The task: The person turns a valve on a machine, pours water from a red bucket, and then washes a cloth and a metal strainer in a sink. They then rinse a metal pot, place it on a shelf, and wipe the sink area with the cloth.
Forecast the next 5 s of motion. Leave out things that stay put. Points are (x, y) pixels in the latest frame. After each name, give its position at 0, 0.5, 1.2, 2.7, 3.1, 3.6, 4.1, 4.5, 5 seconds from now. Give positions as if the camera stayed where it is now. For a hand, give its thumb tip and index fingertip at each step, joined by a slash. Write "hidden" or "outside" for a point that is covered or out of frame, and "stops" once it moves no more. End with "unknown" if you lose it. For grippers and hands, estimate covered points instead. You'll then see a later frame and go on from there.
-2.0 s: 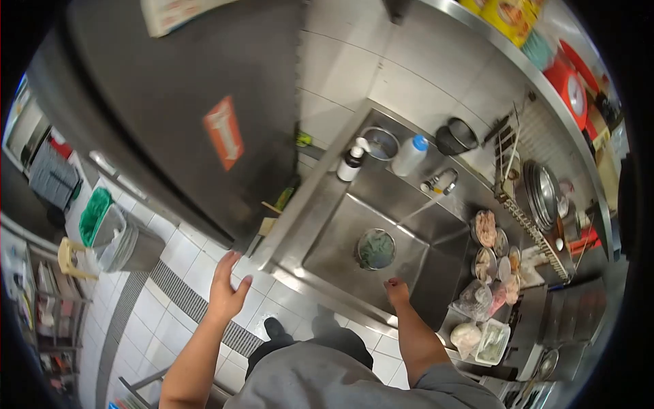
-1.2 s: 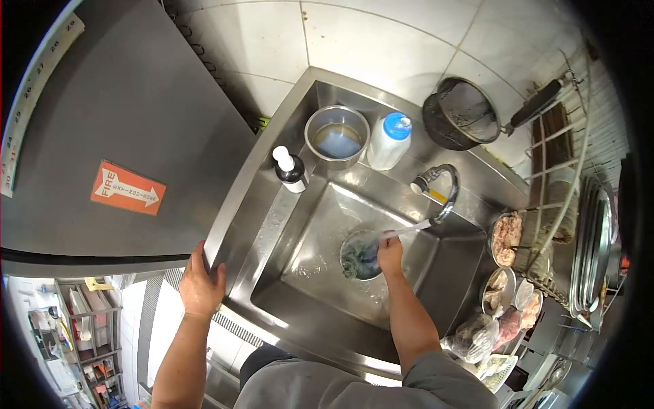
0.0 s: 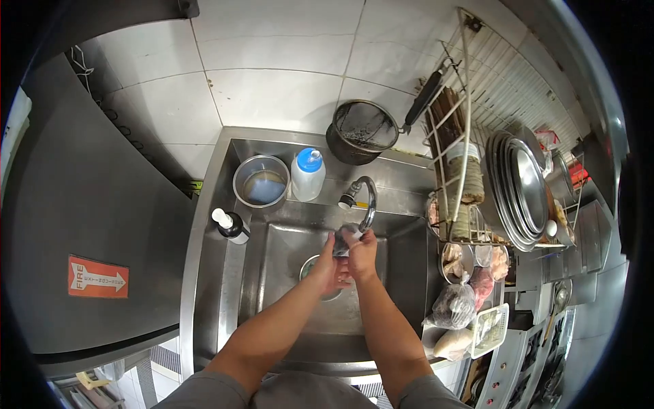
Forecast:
blue-grey cloth: (346, 239) (330, 251) (364, 285) (362, 288) (355, 249) (371, 248) (345, 235) (338, 259) (345, 232)
left hand: (339, 238)/(356, 259) (349, 240)/(355, 241) (336, 233)/(346, 239) (323, 226)/(328, 230) (322, 241)/(324, 234) (337, 250)/(330, 239) (338, 248)/(343, 225) (327, 250)/(340, 235) (335, 237)/(342, 223)
right hand: (345, 232)/(349, 230) (351, 248)/(359, 253) (398, 305)/(408, 312) (422, 328)/(427, 341) (395, 231)/(387, 229) (421, 241)/(420, 237) (355, 239)/(340, 234) (327, 254)/(323, 252) (336, 244)/(339, 241)

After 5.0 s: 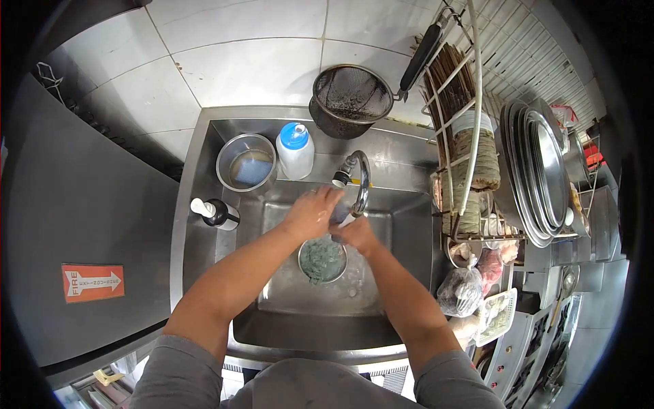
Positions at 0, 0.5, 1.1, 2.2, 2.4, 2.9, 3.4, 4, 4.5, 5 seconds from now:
blue-grey cloth: (339, 214) (341, 227) (269, 353) hidden hidden hidden hidden hidden hidden hidden
green cloth: hidden hidden hidden (311, 281) (314, 271) (312, 265) (322, 251) (340, 242) (347, 252) (336, 248)
left hand: (328, 219)/(335, 204) (329, 233)/(331, 227) (274, 369)/(264, 361) outside (198, 371)/(168, 359) (194, 335)/(173, 331) (193, 337)/(169, 330) (345, 243)/(341, 230) (350, 241)/(346, 227) (322, 248)/(339, 223)
right hand: (330, 227)/(334, 223) (335, 237)/(336, 234) (316, 322)/(304, 304) (316, 312)/(321, 297) (319, 292)/(323, 278) (310, 270)/(314, 265) (334, 222)/(333, 223) (347, 229)/(349, 222) (377, 260)/(376, 249) (343, 225)/(333, 218)

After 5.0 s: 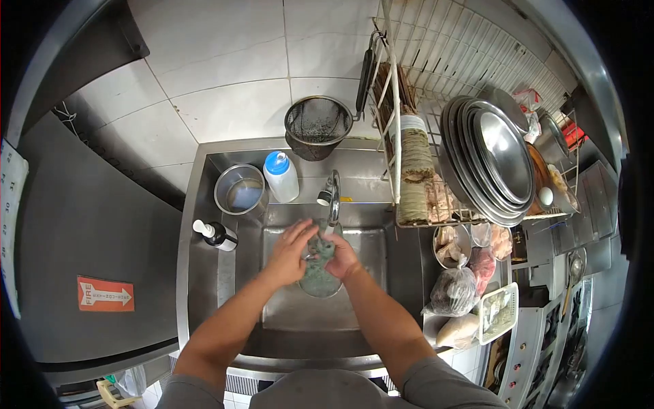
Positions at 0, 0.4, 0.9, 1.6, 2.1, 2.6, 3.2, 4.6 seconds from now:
green cloth: (318, 256) (314, 240) (319, 231) (298, 278) (223, 337) (221, 338) (222, 357) (222, 357)
green cloth: hidden hidden hidden hidden (314, 273) (320, 271) (326, 248) (328, 252)
left hand: (307, 257)/(319, 234) (307, 242)/(312, 233) (306, 237)/(316, 223) (295, 283)/(295, 277) (248, 364)/(230, 344) (244, 358)/(226, 340) (314, 253)/(310, 244) (323, 251)/(319, 240)
right hand: (325, 236)/(317, 231) (308, 254)/(309, 244) (317, 243)/(316, 239) (306, 280)/(302, 272) (316, 283)/(320, 270) (329, 271)/(330, 272) (326, 232)/(324, 229) (338, 266)/(337, 247)

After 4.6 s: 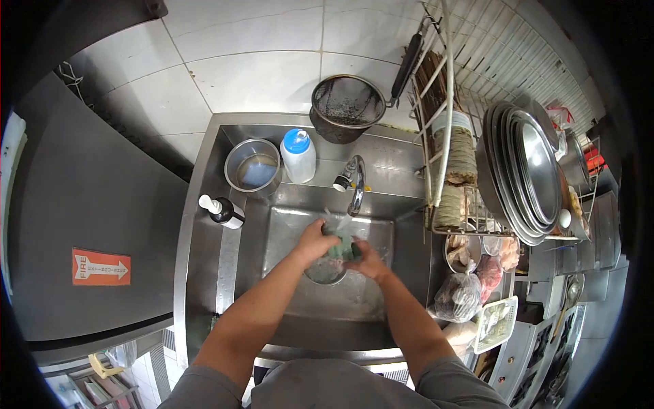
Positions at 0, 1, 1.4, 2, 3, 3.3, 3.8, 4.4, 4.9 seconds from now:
green cloth: (339, 241) (335, 233) (349, 251) (282, 273) (228, 282) stops
green cloth: hidden hidden hidden hidden (322, 271) (325, 264) (339, 241) (370, 239) (326, 238)
left hand: (334, 239)/(331, 227) (325, 240)/(328, 228) (333, 234)/(343, 222) (284, 287)/(271, 278) (241, 304)/(220, 282) (251, 315)/(226, 292) (342, 257)/(324, 223) (343, 241)/(339, 226) (329, 222)/(332, 202)
right hand: (348, 256)/(349, 236) (332, 243)/(337, 231) (337, 248)/(331, 241) (295, 280)/(289, 255) (328, 268)/(332, 264) (334, 236)/(334, 238) (341, 217)/(339, 217) (421, 233)/(416, 231) (334, 239)/(325, 234)

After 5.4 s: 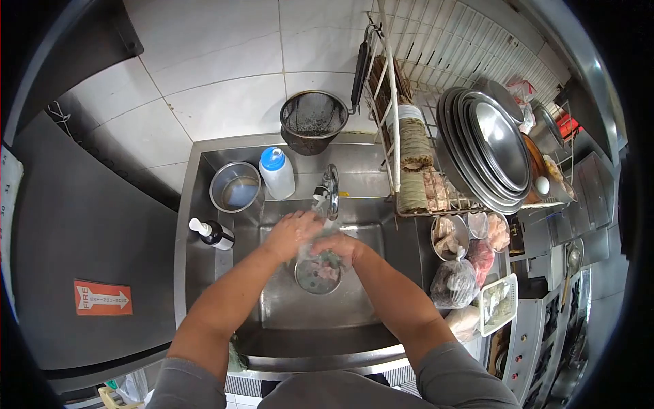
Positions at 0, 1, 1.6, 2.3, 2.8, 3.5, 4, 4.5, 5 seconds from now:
green cloth: (315, 248) (316, 242) (236, 280) (219, 270) (224, 276) (224, 276) (218, 271) hidden hidden
green cloth: hidden hidden hidden (311, 269) (299, 261) (314, 249) (285, 281) (241, 324) (362, 377)
left hand: (305, 240)/(318, 222) (308, 248)/(309, 239) (248, 299)/(230, 281) (241, 302)/(228, 276) (254, 305)/(238, 280) (312, 269)/(302, 253) (228, 290)/(225, 274) (239, 361)/(218, 345) (341, 387)/(343, 359)
right hand: (313, 246)/(310, 245) (320, 255)/(318, 250) (250, 275)/(248, 247) (320, 289)/(321, 280) (323, 251)/(322, 251) (343, 228)/(340, 225) (289, 283)/(291, 270) (250, 311)/(248, 305) (342, 361)/(334, 344)

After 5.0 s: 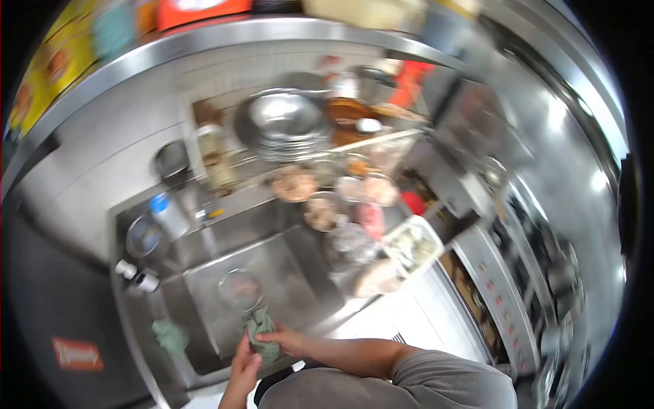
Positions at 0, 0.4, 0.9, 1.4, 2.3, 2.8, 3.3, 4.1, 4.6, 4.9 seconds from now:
green cloth: (262, 335) (408, 339) (531, 255) (520, 256) hidden hidden hidden hidden hidden hidden
green cloth: hidden hidden hidden hidden (238, 297) (240, 298) (210, 261) (236, 236) (211, 246) (208, 254)
left hand: (261, 357)/(254, 333) (305, 350)/(299, 332) (341, 333)/(331, 319) (219, 358)/(198, 345) (147, 352)/(138, 360) (147, 351)/(138, 358) (147, 352)/(136, 357) (227, 257)/(220, 250) (212, 251)/(204, 234) (199, 260)/(203, 240)
right hand: (259, 338)/(252, 330) (392, 337)/(385, 333) (522, 265)/(517, 271) (400, 322)/(397, 325) (243, 307)/(244, 304) (231, 291)/(234, 288) (210, 256)/(211, 247) (248, 223)/(250, 214) (216, 249)/(209, 246) (204, 251)/(203, 248)

